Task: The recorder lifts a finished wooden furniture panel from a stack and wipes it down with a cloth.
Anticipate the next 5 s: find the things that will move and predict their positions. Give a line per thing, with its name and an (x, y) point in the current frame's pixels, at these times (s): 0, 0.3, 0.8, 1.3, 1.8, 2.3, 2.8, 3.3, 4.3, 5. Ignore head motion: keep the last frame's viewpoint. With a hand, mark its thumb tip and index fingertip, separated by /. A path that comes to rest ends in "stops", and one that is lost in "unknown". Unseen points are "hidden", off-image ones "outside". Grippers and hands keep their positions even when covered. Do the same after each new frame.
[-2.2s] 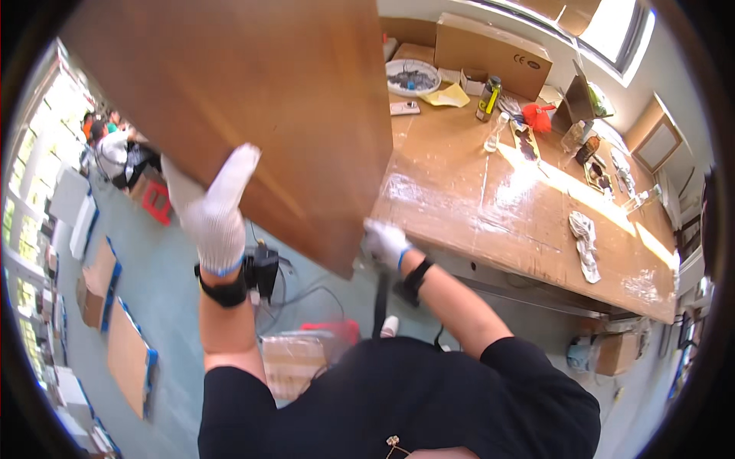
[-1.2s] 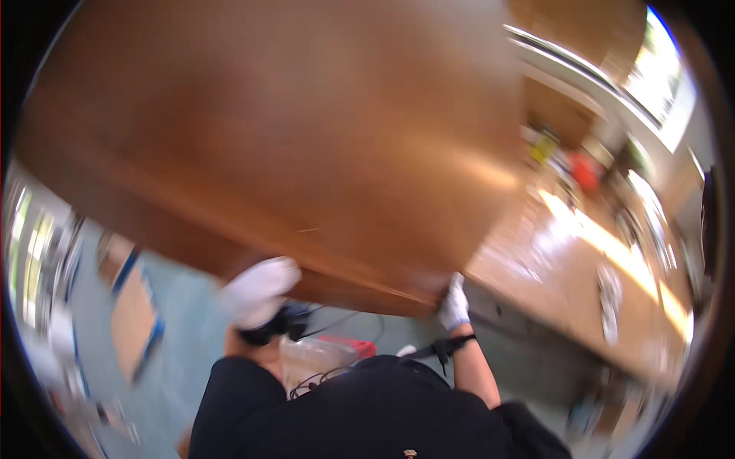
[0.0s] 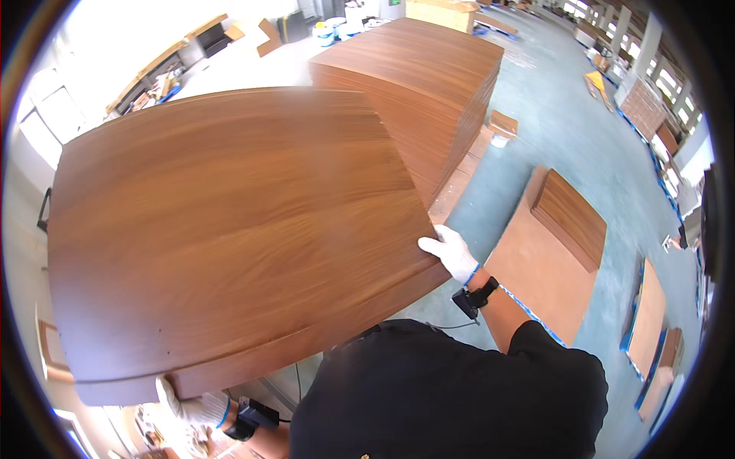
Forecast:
wooden panel with raised edge strip: (235, 235) (273, 164) (356, 101) (380, 86) (383, 81) (385, 100) (378, 93) (394, 86) (404, 102) (406, 109)
left hand: (167, 380)/(156, 372) (158, 258)/(160, 246) (256, 131)/(258, 127) (299, 94)/(301, 92) (323, 81)/(324, 79) (327, 93)/(332, 97) (302, 101)/(295, 111) (287, 100)/(288, 95) (277, 97)/(277, 95) (273, 92)/(276, 92)
right hand: (420, 240)/(419, 236) (438, 242)/(438, 239) (487, 201)/(489, 210) (489, 161)/(491, 170) (482, 132)/(485, 142) (491, 147)/(493, 159) (463, 176)/(480, 172) (465, 192)/(482, 187) (458, 178)/(470, 185) (453, 165)/(463, 174)

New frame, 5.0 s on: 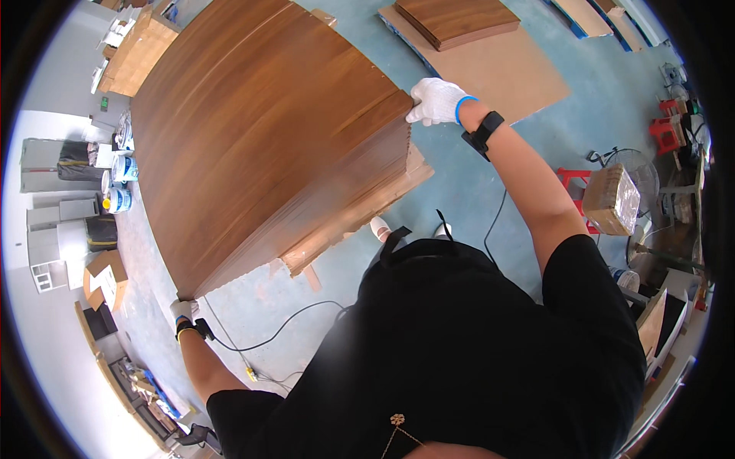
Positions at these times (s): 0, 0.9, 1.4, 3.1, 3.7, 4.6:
wooden panel with raised edge strip: (281, 143) (251, 158) (271, 140) (271, 140) (271, 140) hidden
left hand: (187, 301)/(187, 298) (182, 301)/(183, 301) (220, 302)/(210, 299) (418, 72)/(420, 74) (410, 41)/(408, 42) (415, 43)/(412, 47)
right hand: (411, 120)/(424, 113) (410, 113)/(422, 108) (432, 147)/(436, 139) (543, 84)/(543, 88) (506, 55)/(506, 59) (491, 43)/(496, 51)

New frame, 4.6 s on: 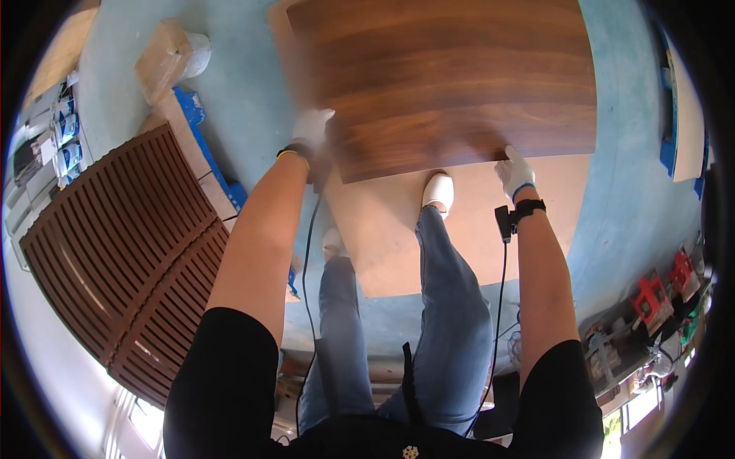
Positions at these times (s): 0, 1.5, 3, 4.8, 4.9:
flat wooden panel: (448, 83) (490, 396) (399, 418) (415, 379) (421, 375)
white cloth: hidden hidden outside (369, 444) (380, 447)
left hand: (319, 115)/(318, 111) (222, 284)/(253, 258) (457, 446)/(456, 436) (475, 428)/(484, 422) (472, 425)/(476, 416)
right hand: (500, 145)/(502, 150) outside (349, 432)/(354, 430) (370, 437)/(371, 435) (380, 436)/(379, 436)

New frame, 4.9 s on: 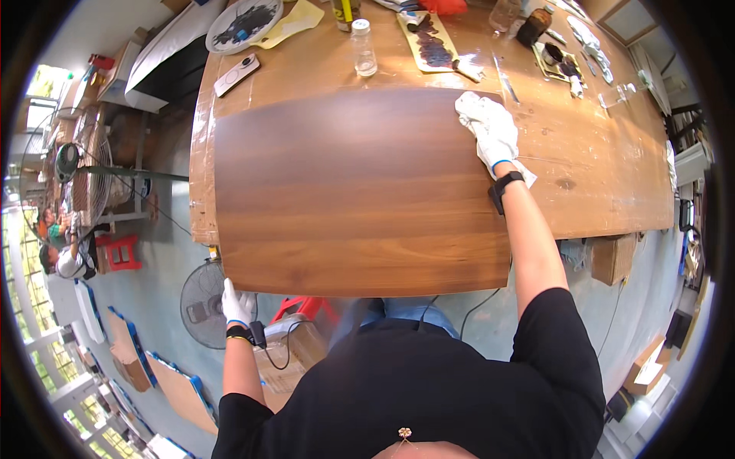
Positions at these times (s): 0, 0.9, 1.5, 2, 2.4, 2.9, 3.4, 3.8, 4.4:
white cloth: (485, 124) (512, 279) (465, 211) (485, 256) (513, 251) (510, 242) (496, 233) (493, 239) (504, 257)
clear plastic bottle with white cap: (364, 49) (364, 49) (364, 49) (380, 59) (450, 150) (454, 168) (382, 163) (420, 186) (449, 190)
left hand: (223, 281)/(227, 280) (241, 282)/(246, 281) (285, 124)/(265, 99) (395, 59)/(391, 57) (455, 156)/(455, 154) (460, 171)/(458, 170) (398, 153)/(389, 136) (437, 195)/(427, 185) (454, 198)/(455, 194)
right hand: (477, 112)/(481, 99) (522, 255)/(519, 252) (461, 199)/(473, 181) (472, 248)/(479, 240) (513, 228)/(506, 227) (499, 224)/(502, 214) (487, 228)/(492, 211) (493, 217)/(494, 209) (490, 228)/(482, 205)

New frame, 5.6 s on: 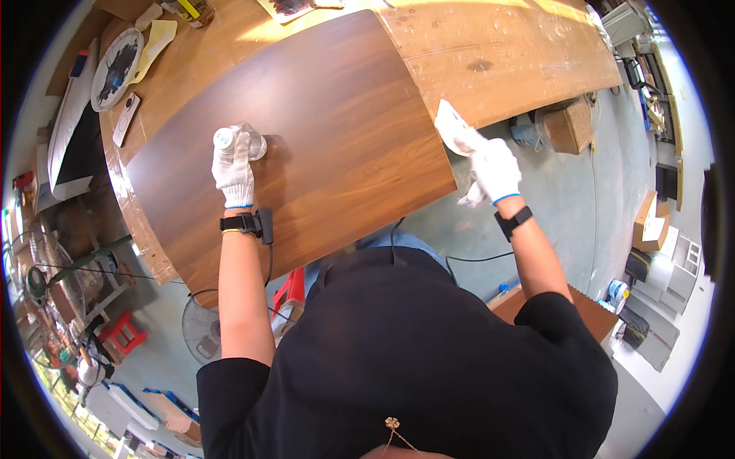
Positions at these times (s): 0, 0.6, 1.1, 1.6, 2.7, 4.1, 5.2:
white cloth: (462, 140) (418, 97) (418, 106) (421, 108) (369, 123) (368, 141) (238, 153)
clear plastic bottle with white cap: (242, 143) (244, 143) (239, 151) (242, 146) (245, 153) (252, 152) (171, 209)
left hand: (241, 137)/(232, 128) (246, 139)/(238, 130) (244, 142)/(239, 134) (244, 141)/(239, 134) (264, 147)/(250, 138) (271, 149)/(252, 137) (190, 197)/(173, 193)
right hand: (472, 151)/(483, 153) (408, 95)/(410, 88) (410, 98)/(406, 97) (414, 107)/(414, 101) (396, 114)/(387, 106) (340, 160)/(341, 148) (195, 110)/(204, 99)

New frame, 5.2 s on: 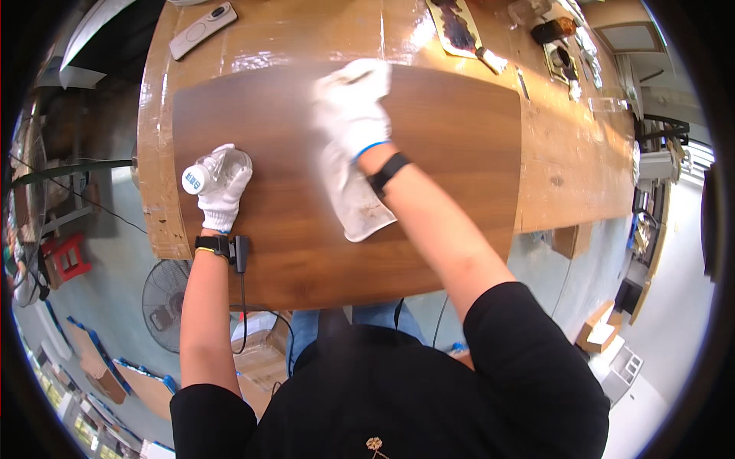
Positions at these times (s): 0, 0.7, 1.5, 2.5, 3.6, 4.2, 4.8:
white cloth: (354, 161) (481, 150) (372, 130) (267, 109) (264, 138) (388, 158) (363, 158)
clear plastic bottle with white cap: (215, 172) (246, 161) (243, 151) (193, 247) (198, 254) (203, 249) (203, 249)
left hand: (247, 170)/(225, 153) (269, 168)/(249, 142) (266, 162)/(247, 140) (216, 245)/(196, 235) (221, 249)/(196, 236) (225, 248)/(201, 235) (226, 249)/(203, 236)
right hand: (331, 79)/(343, 72) (495, 99)/(501, 97) (341, 84)/(344, 86) (209, 73)/(215, 69) (215, 96)/(226, 88) (365, 88)/(371, 88) (326, 85)/(330, 96)

